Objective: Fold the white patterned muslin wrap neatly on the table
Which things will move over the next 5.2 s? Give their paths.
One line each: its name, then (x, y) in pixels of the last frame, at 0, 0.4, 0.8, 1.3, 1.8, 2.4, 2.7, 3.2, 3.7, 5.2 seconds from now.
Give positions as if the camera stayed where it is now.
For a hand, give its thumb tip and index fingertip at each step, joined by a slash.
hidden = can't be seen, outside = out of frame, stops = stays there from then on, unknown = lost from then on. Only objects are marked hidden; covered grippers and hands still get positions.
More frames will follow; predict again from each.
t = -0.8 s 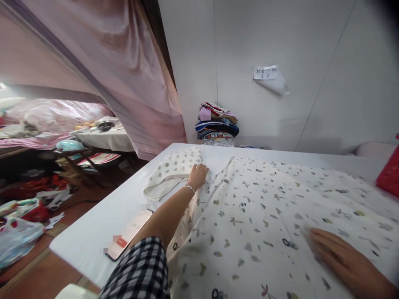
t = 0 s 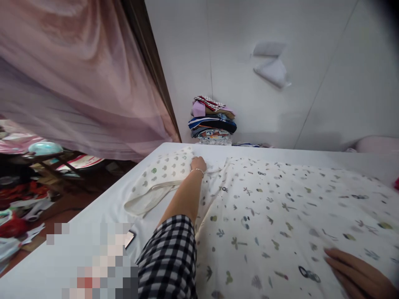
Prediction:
white patterned muslin wrap: (284, 223) (284, 224) (307, 268) (338, 279) (331, 266) (349, 282) (349, 279) (348, 276) (367, 273) outside
left hand: (204, 163)/(201, 160) (205, 162)/(203, 162) (240, 201)/(234, 207) (258, 236)/(252, 228) (250, 229)/(241, 236) (258, 248)/(257, 261) (260, 252)/(256, 267) (267, 262)/(263, 261) (242, 247)/(248, 244) outside

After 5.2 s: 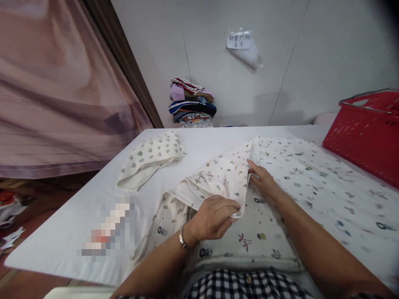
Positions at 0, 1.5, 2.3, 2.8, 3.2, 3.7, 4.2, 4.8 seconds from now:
white patterned muslin wrap: (268, 208) (265, 207) (297, 192) (278, 205) (278, 210) (278, 216) stops
right hand: (252, 176)/(245, 161) (248, 173)/(245, 177) (241, 180)/(236, 179) (271, 166)/(266, 159) (272, 168)/(270, 167) (263, 185)/(257, 175) (266, 179)/(259, 177) (287, 171)/(283, 174)

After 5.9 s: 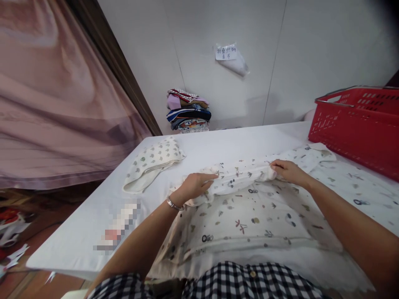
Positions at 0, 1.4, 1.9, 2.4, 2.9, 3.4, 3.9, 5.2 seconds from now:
white patterned muslin wrap: (262, 199) (261, 202) (265, 207) (270, 206) (265, 210) (255, 208) stops
left hand: (212, 182)/(218, 176) (194, 164)/(200, 158) (243, 180)/(241, 175) (237, 172)/(229, 177) (214, 173)/(200, 181) (202, 193)/(190, 193) (204, 195)/(192, 198) (204, 193)/(195, 200)
right hand: (271, 167)/(270, 169) (249, 168)/(250, 175) (245, 175)/(243, 179) (266, 177)/(256, 169) (310, 178)/(300, 171) (279, 154)/(276, 150) (314, 188)/(311, 189) (329, 183)/(321, 183)

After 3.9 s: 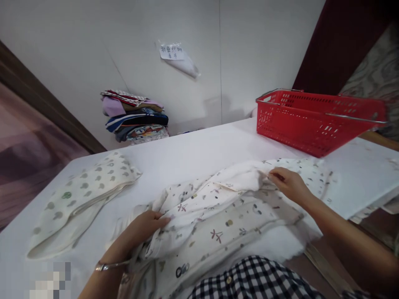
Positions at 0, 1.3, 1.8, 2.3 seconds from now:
right hand: (269, 177)/(268, 178) (278, 171)/(273, 172) (248, 158)/(251, 163) (242, 169)/(237, 161)

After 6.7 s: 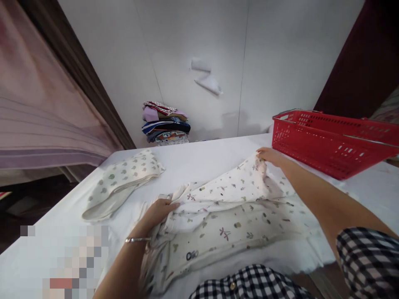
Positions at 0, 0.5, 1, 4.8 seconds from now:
white patterned muslin wrap: (231, 214) (209, 145) hidden (209, 188)
left hand: (180, 203)/(173, 213) (134, 81)/(124, 99) unknown

